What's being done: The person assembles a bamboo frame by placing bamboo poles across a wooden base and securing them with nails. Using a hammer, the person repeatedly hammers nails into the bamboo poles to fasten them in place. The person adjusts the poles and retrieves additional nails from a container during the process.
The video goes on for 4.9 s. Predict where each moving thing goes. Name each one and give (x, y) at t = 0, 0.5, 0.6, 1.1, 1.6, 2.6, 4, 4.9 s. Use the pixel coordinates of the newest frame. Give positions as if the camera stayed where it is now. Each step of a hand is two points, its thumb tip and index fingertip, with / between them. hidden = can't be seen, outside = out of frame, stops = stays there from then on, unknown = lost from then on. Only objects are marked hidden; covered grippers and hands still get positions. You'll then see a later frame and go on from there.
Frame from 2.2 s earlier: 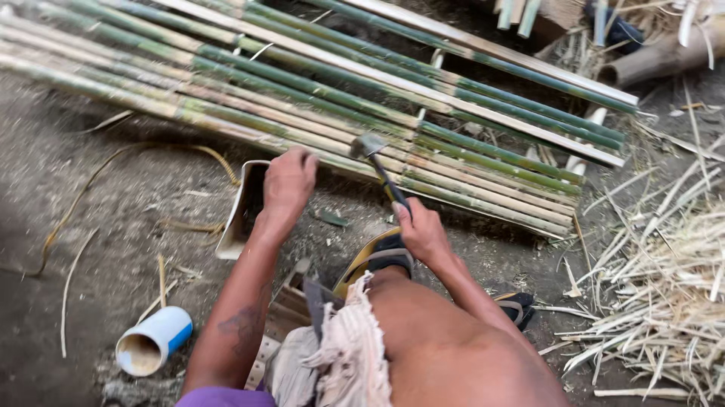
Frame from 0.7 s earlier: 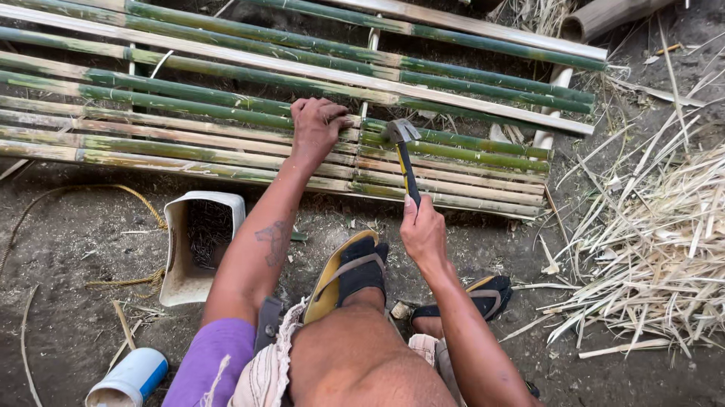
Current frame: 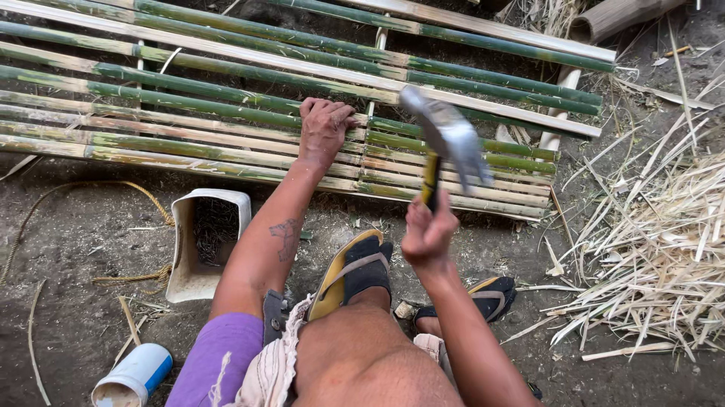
claw hammer with black and yellow handle: (435, 164) (398, 143) (406, 135) (355, 170) (289, 194) (405, 164) stops
green bamboo slat with long pale patch: (306, 83) (306, 83) (306, 83) (306, 83) (306, 83) (306, 83) (298, 79) (302, 54)
left hand: (350, 117)/(352, 110) (349, 111)/(352, 103) (350, 109)/(350, 101) (284, 163)/(283, 146) (239, 177)/(231, 174) (347, 86)/(349, 82) (317, 94)/(328, 84) (272, 82)/(270, 80)
right hand: (415, 192)/(411, 200) (400, 172)/(408, 180) (405, 173)/(408, 178) (369, 195)/(377, 201) (318, 212)/(332, 210) (426, 137)/(428, 126) (414, 100)/(425, 88) (394, 106)/(409, 98)

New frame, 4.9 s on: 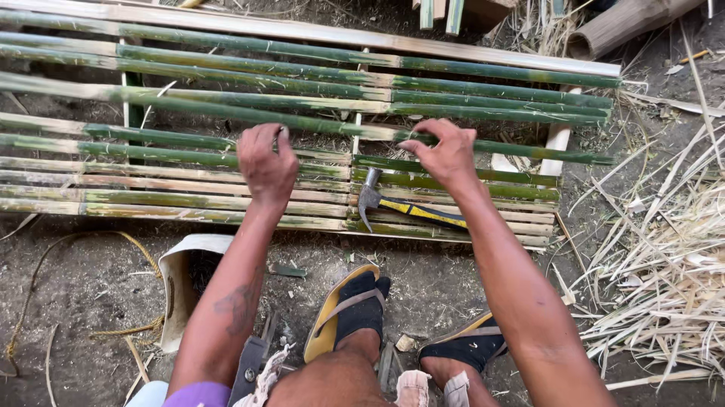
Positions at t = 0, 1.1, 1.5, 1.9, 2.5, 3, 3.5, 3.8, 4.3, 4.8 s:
claw hammer with black and yellow handle: (408, 208) (571, 173) (573, 169) (568, 168) (575, 171) (593, 222) (582, 221) (564, 224) (631, 243) (613, 213)
split bamboo slat, green with pale underside: (312, 124) (302, 132) (330, 142) (326, 142) (338, 143) (348, 144) (340, 143) (330, 145) (329, 142) (326, 141)
left hand: (286, 130)/(284, 128) (386, 120)/(387, 116) (377, 134)/(376, 132) (351, 132)/(352, 128) (515, 159)/(522, 152) (522, 172)/(526, 166) (519, 171)/(526, 167) (504, 168)/(495, 163) (505, 167)/(498, 166) (513, 163)/(501, 163)
right hand: (400, 146)/(414, 136) (548, 194)/(552, 201) (532, 169)/(535, 170) (523, 170)/(522, 171) (524, 171)/(525, 168) (548, 257)/(533, 257) (539, 252)/(529, 259) (530, 252)/(510, 261) (565, 260)/(544, 260) (561, 243)/(547, 244)

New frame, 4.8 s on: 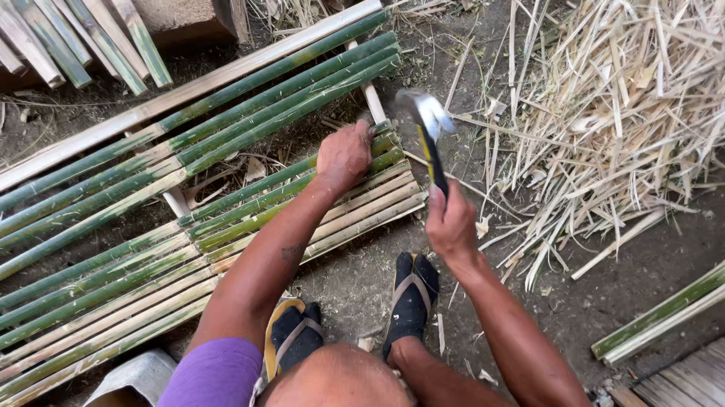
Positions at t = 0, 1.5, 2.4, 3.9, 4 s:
claw hammer with black and yellow handle: (433, 156) (207, 294) (262, 207) (288, 214) (275, 225)
split bamboo slat, green with pale underside: (170, 228) (122, 215) (137, 230) (133, 224) (128, 225)
left hand: (367, 132)/(360, 135) (161, 313)/(160, 315) (222, 184)/(226, 179) (216, 179)/(211, 172) (216, 176)/(212, 172)
right hand: (432, 189)/(429, 191) (234, 305)/(260, 289) (283, 236)/(300, 239) (288, 256)/(295, 252) (272, 250)/(282, 245)

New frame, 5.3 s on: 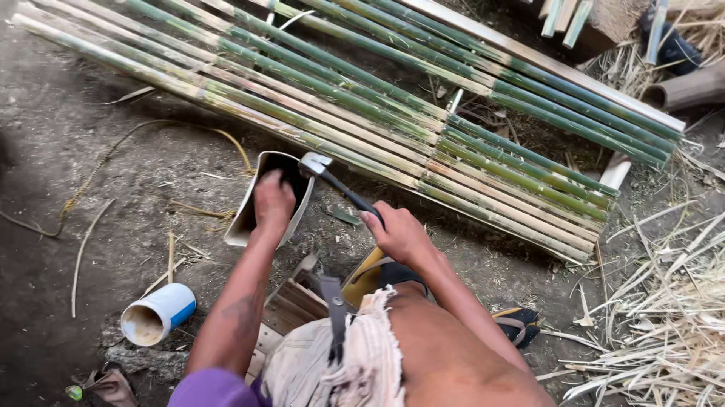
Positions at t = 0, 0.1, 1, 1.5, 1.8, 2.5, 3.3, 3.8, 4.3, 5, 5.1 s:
claw hammer with black and yellow handle: (349, 193) (340, 194) (447, 174) (466, 191) (465, 190) (510, 185) (526, 144) (524, 153) (512, 160) (551, 152) (546, 147)
split bamboo slat, green with pale underside: (521, 57) (521, 57) (521, 57) (448, 42) (449, 42) (447, 52) (440, 53) (443, 41) (448, 40) (449, 64) (449, 62)
left hand: (286, 181)/(285, 174) (293, 184)/(288, 175) (419, 117)/(419, 112) (455, 55)/(458, 59) (456, 56)/(454, 63) (439, 69)/(443, 75) (433, 64)/(434, 56) (443, 49)/(438, 45) (443, 52)/(443, 45) (441, 92)/(438, 85) (444, 84)/(439, 77)
right hand: (365, 214)/(375, 222) (357, 215)/(369, 221) (449, 202)/(448, 216) (464, 217)/(456, 231) (463, 216)/(452, 231) (496, 211)/(487, 223) (505, 163)/(505, 183) (497, 174)/(495, 193) (489, 182)/(487, 202) (528, 166)/(528, 180) (526, 159)/(525, 175)

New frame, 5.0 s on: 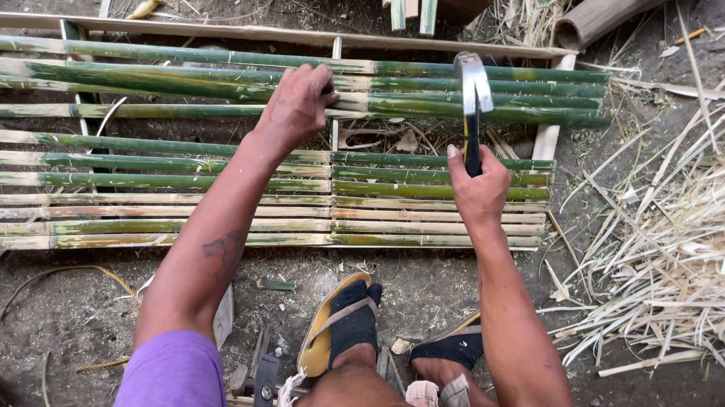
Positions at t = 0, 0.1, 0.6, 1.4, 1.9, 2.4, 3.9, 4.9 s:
claw hammer with black and yellow handle: (471, 124) (465, 120) (442, 128) (458, 119) (435, 115) (437, 109) (552, 155) (529, 197)
split bamboo slat, green with pale underside: (304, 90) (307, 83) (310, 72) (284, 129) (270, 131) (263, 129) (309, 139) (311, 138)
green bamboo slat: (312, 63) (312, 63) (316, 57) (308, 36) stops
left hand: (333, 95)/(324, 91) (334, 84)/(324, 79) (330, 54)/(323, 54) (318, 126)/(311, 120) (283, 104)/(277, 101) (284, 94)/(274, 93) (478, 143)/(488, 138) (512, 150)/(514, 145)
right hand: (452, 149)/(458, 162) (447, 143)/(454, 157) (429, 151)/(436, 161) (448, 141)/(465, 133) (430, 139)/(449, 145) (426, 137)/(442, 141) (521, 152)/(523, 153) (514, 227)/(505, 230)

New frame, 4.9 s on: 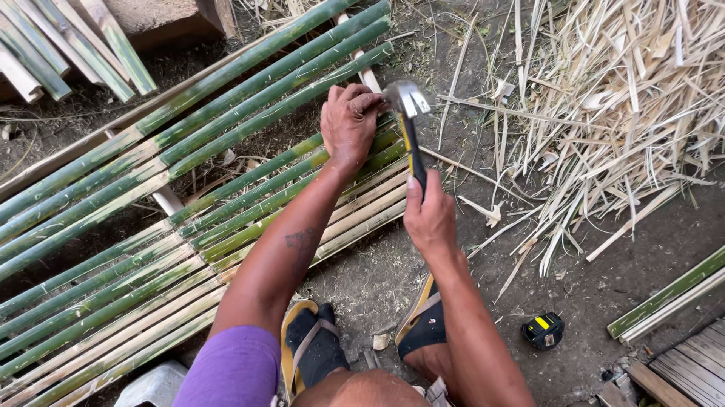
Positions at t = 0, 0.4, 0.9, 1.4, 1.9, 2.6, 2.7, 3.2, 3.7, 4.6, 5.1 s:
claw hammer with black and yellow handle: (412, 145) (427, 135) (444, 147) (279, 153) (216, 317) (213, 261) (237, 219) (274, 186) (260, 191) (249, 187) (272, 185)
split bamboo slat, green with pale underside: (170, 222) (171, 220) (171, 217) (113, 212) (113, 212) (113, 212) (113, 212) (134, 215) (135, 222) (136, 219) (134, 212)
left hand: (381, 105)/(381, 99) (383, 102)/(384, 95) (370, 96)/(378, 76) (220, 183)/(217, 167) (195, 310)/(182, 306) (141, 294)/(141, 287) (159, 241)/(151, 235) (210, 172)/(209, 167) (220, 175)/(217, 170) (217, 181)/(211, 175) (198, 160)/(196, 156)
right hand: (413, 182)/(413, 185) (421, 181)/(423, 180) (420, 174)/(424, 171) (304, 204)/(306, 182) (248, 324)/(262, 307) (249, 278)/(258, 265) (266, 242)/(277, 237) (298, 213)/(312, 219) (290, 224)/(303, 229) (276, 217)/(292, 212) (295, 213)/(308, 210)

